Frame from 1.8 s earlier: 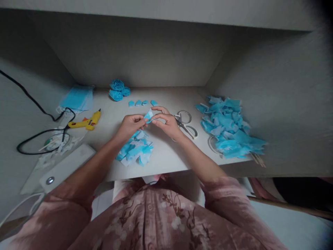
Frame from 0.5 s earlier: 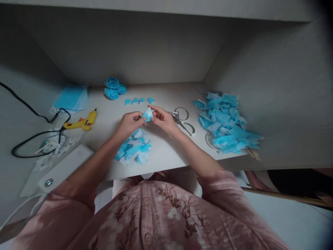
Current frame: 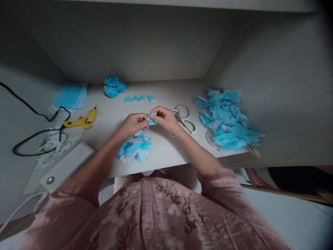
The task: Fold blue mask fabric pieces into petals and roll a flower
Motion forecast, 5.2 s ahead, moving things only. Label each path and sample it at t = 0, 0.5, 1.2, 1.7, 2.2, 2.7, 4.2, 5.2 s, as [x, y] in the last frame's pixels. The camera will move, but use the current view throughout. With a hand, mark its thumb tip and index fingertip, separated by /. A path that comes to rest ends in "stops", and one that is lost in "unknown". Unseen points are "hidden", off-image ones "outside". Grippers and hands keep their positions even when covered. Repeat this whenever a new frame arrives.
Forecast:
left hand: [152, 122]/[147, 125] [150, 122]/[146, 125] [148, 119]/[145, 123] [148, 119]/[144, 123] [148, 118]/[145, 120] [145, 118]/[145, 121] [149, 123]/[146, 122] [148, 121]/[144, 122]
right hand: [148, 117]/[150, 116] [150, 118]/[145, 118] [153, 113]/[145, 107] [149, 116]/[145, 107] [150, 116]/[146, 107] [149, 117]/[145, 107] [149, 118]/[145, 108] [171, 107]/[169, 102]

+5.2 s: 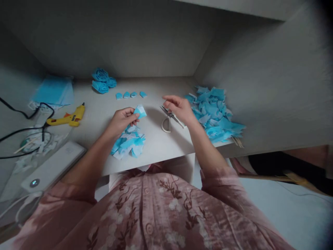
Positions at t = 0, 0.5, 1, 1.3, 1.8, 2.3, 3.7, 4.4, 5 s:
right hand: [164, 102]/[161, 98] [141, 114]/[140, 106] [144, 114]/[141, 115] [146, 115]/[140, 115] [150, 110]/[143, 101] [147, 119]/[139, 113] [140, 123]/[141, 121] [150, 119]/[141, 116] [145, 117]/[145, 118]

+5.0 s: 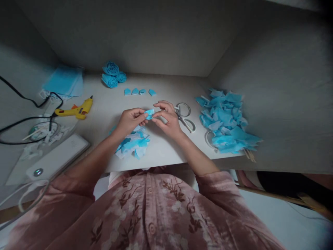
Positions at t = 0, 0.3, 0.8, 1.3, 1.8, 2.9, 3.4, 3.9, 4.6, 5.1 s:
right hand: [153, 118]/[152, 118] [153, 118]/[153, 117] [151, 118]/[153, 101] [151, 120]/[151, 102] [153, 116]/[152, 103] [186, 101]/[183, 95] [176, 107]/[176, 107] unknown

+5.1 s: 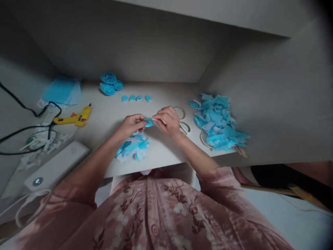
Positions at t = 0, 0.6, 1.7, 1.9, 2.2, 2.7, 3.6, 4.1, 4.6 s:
small blue mask fabric piece: [149, 122] [149, 126] [147, 121] [148, 123] [148, 120] [149, 121] [149, 120] [147, 117] [147, 116]
right hand: [153, 119]/[152, 119] [152, 123]/[152, 124] [154, 122]/[149, 108] [149, 124]/[145, 110] [150, 121]/[148, 107] [150, 121]/[147, 109] [149, 122]/[147, 108] [174, 111]/[173, 111] [175, 110]/[173, 111]

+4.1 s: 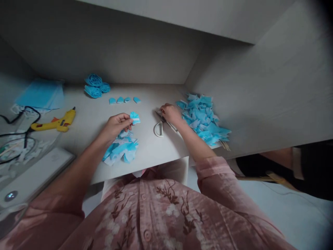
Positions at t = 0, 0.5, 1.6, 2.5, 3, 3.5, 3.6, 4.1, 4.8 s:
small blue mask fabric piece: [135, 118] [135, 116] [134, 127] [136, 123] [133, 117] [133, 117] [133, 117] [133, 121] [135, 122]
tiny white tape strip: hidden [162, 111] [135, 128] [147, 112] [149, 107] [147, 116] [147, 116] [144, 120] [141, 116]
left hand: [135, 121]/[131, 123] [135, 121]/[131, 121] [133, 121]/[132, 123] [134, 125]/[137, 121] [132, 117]/[130, 119] [133, 116]/[131, 121] [134, 119]/[131, 123] [135, 120]/[132, 123] [137, 122]/[135, 123]
right hand: [163, 111]/[161, 111] [164, 110]/[162, 111] [133, 128]/[141, 132] [146, 111]/[140, 121] [148, 107]/[139, 112] [145, 113]/[137, 116] [145, 113]/[136, 116] [142, 117]/[134, 118] [141, 116]/[140, 118]

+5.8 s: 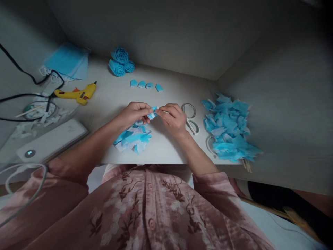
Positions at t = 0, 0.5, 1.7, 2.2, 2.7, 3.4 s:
right hand: [159, 113]/[153, 113] [159, 112]/[152, 114] [156, 111]/[157, 94] [158, 109]/[157, 95] stops

